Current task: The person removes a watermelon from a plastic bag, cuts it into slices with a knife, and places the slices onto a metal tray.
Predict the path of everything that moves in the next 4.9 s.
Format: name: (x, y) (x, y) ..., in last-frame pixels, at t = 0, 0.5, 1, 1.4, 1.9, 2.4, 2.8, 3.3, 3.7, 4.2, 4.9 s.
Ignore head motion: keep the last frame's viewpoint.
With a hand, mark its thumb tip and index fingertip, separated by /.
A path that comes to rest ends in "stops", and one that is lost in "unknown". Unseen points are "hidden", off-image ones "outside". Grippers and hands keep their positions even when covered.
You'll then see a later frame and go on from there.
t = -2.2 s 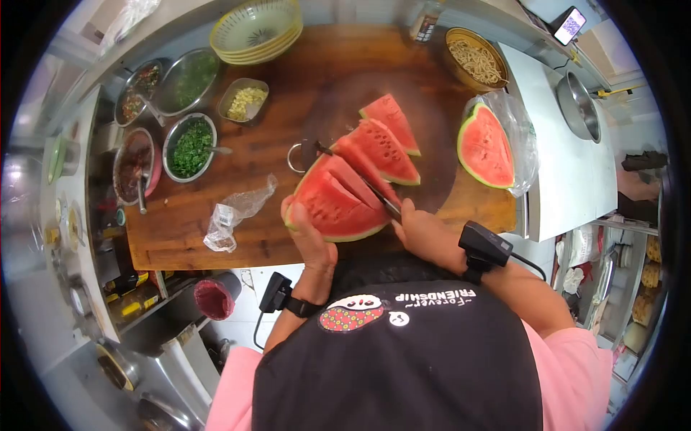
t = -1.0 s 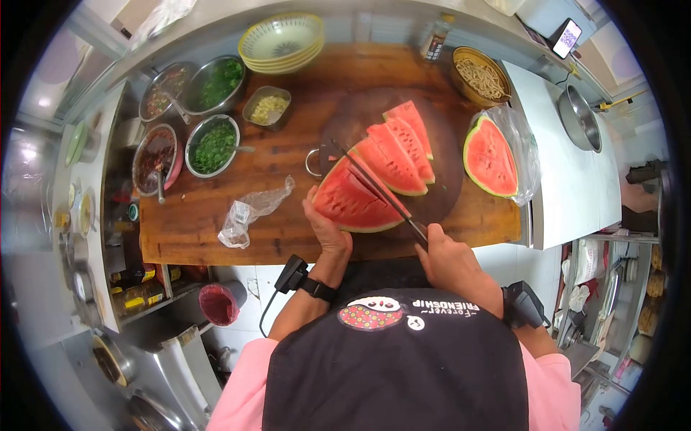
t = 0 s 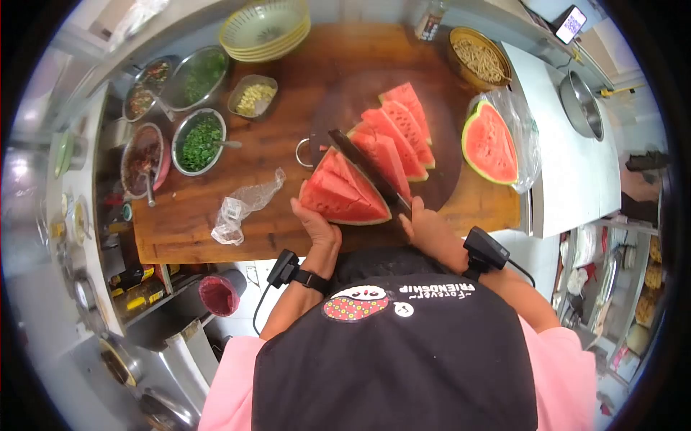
cleaver with wooden handle: (374, 176) (386, 194) (369, 209) (370, 204) (362, 178) (376, 203) (376, 214) (373, 209) (348, 179) (358, 196) (538, 194)
large bunch of watermelon slices: (343, 192) (353, 189) (350, 188) (356, 183) (353, 182) (365, 177) (366, 177) (366, 177) (353, 167) (363, 174) (364, 171)
left hand: (291, 199)/(307, 179) (299, 187)/(320, 171) (299, 185)/(321, 171) (302, 185)/(320, 171) (296, 185)/(322, 177) (314, 182)/(339, 190) (313, 187)/(326, 181) (315, 189)/(326, 191) (301, 174)/(312, 178) (308, 175)/(324, 181) (300, 191)/(316, 193)
right hand: (403, 217)/(416, 210) (427, 253)/(441, 240) (401, 264)/(417, 257) (396, 250)/(411, 244) (394, 215)/(407, 209) (411, 262)/(426, 253) (409, 263)/(424, 254) (405, 251)/(418, 242) (379, 220)/(392, 211) (383, 230)/(398, 222) (521, 254)/(535, 238)

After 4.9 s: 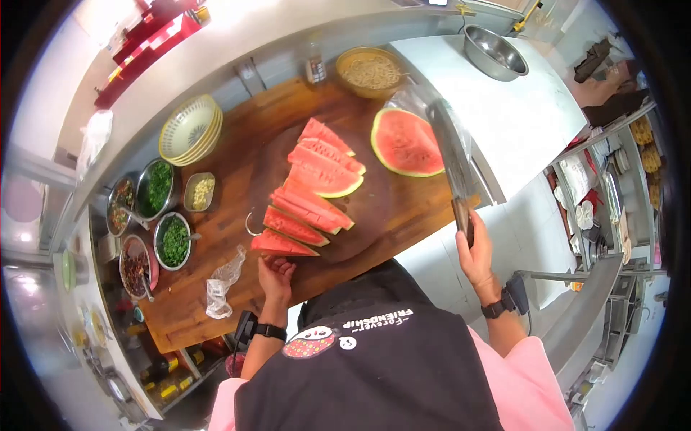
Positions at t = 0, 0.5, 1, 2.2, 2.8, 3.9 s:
cleaver with wooden handle: (453, 167) (435, 217) (432, 208) hidden hidden hidden
left hand: (258, 257)/(273, 254) (321, 291)/(326, 294) (398, 285)/(397, 286) (524, 199)/(520, 198) (587, 164)/(585, 163) (616, 160)/(612, 165)
right hand: (463, 231)/(472, 209) (457, 257)/(460, 240) (465, 259)/(477, 246) (568, 228)/(566, 228) (613, 205)/(612, 206) (628, 206)/(623, 204)

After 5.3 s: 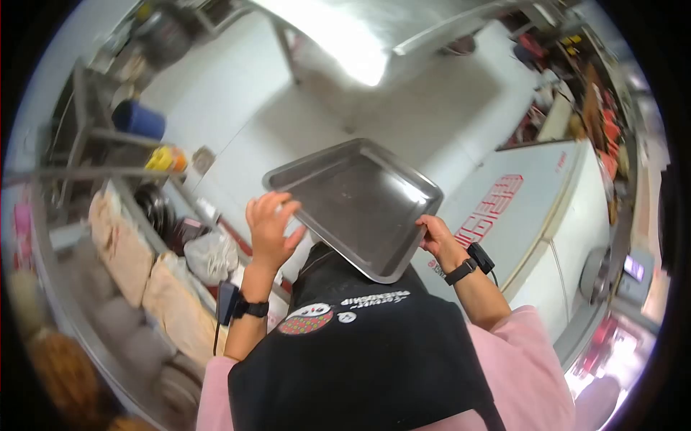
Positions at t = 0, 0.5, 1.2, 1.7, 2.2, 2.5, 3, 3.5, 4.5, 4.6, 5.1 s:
rectangular metal tray: (356, 205) (529, 177) (588, 187) (594, 196) stops
left hand: (307, 220)/(294, 207) (386, 207)/(386, 201) (532, 155)/(530, 157) (567, 99)/(565, 102) (596, 94)/(593, 96) (606, 98)/(604, 100) (606, 116)/(603, 119) (614, 126)/(609, 127) (613, 139)/(605, 134) stops
right hand: (416, 221)/(412, 220) (531, 231)/(533, 230) (586, 199)/(583, 199) (575, 172)/(574, 172) (620, 105)/(620, 108) (608, 117)/(605, 127) (599, 109)/(597, 121) (602, 114)/(601, 124) (607, 118)/(604, 128) (607, 117)/(604, 128) (610, 127)/(603, 131)

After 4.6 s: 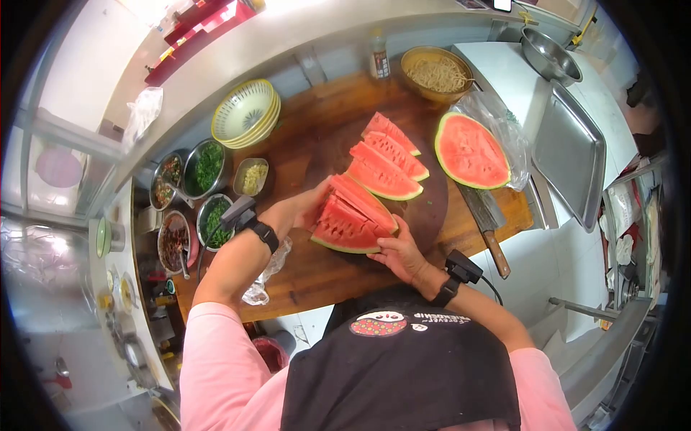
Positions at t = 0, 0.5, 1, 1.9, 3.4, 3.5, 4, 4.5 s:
large bunch of watermelon slices: (353, 217) (356, 214) (356, 214) (584, 150) (572, 121) (573, 121) (577, 121) (567, 110)
left hand: (335, 175)/(352, 199) (347, 174)/(353, 203) (348, 174)/(355, 203) (562, 110)/(565, 134) (570, 147)/(560, 149) (574, 155)/(565, 156) (582, 153)/(578, 148) (571, 142)/(568, 135)
right hand: (380, 241)/(387, 215) (398, 213)/(391, 210) (398, 211)/(382, 212) (609, 147)/(593, 147) (581, 162)/(587, 137) (583, 161)/(587, 136) (591, 160)/(591, 147) (577, 138)/(574, 118)

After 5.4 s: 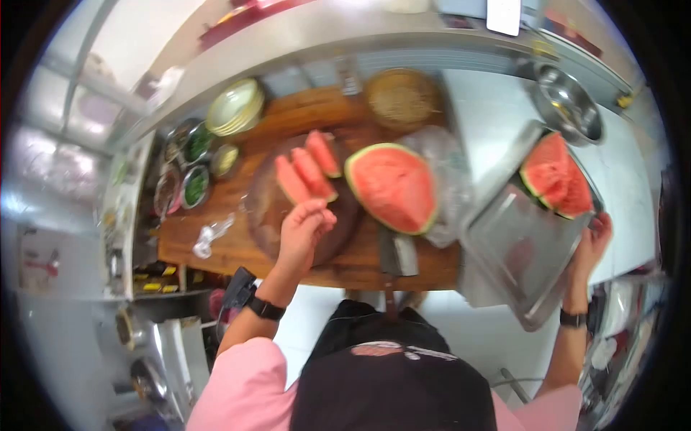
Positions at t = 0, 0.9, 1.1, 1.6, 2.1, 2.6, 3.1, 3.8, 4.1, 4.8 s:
pair of long watermelon slices: (303, 179) (307, 178) (309, 182) (430, 230) (586, 230) (582, 210) (584, 204) (591, 199) stops
left hand: (320, 214)/(322, 204) (289, 142)/(300, 160) (292, 143)/(309, 161) (378, 190)/(408, 197) (570, 223)/(581, 225) (564, 210)/(573, 216) (571, 214)/(571, 218) (566, 213)/(566, 211) (556, 236)/(559, 230) (302, 132)/(309, 140)
right hand: (587, 224)/(602, 214) (313, 203)/(331, 187) (314, 204)/(328, 189) (466, 257)/(488, 215) (608, 227)/(602, 204) (595, 197)/(591, 180) (596, 193)/(594, 184) (602, 229)/(606, 221) (571, 236)/(570, 232) (324, 203)/(347, 188)

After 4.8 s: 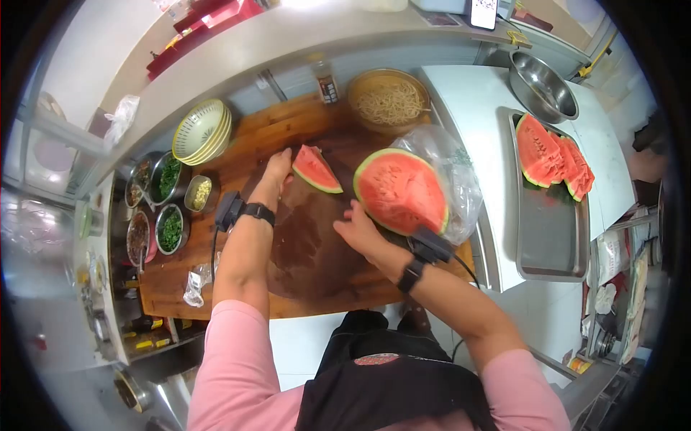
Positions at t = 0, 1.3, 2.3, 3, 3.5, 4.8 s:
small watermelon end slice: (315, 169) (610, 260) (579, 173) stops
left hand: (289, 149)/(295, 157) (586, 263)/(584, 254) (551, 188)/(543, 178) (536, 174)/(538, 175) (559, 195)/(555, 191) (555, 176)/(545, 173)
right hand: (334, 224)/(351, 202) (617, 249)/(609, 242) (581, 161)/(574, 157) (585, 164)/(577, 162) (587, 173)/(585, 171) (551, 143)/(544, 141)

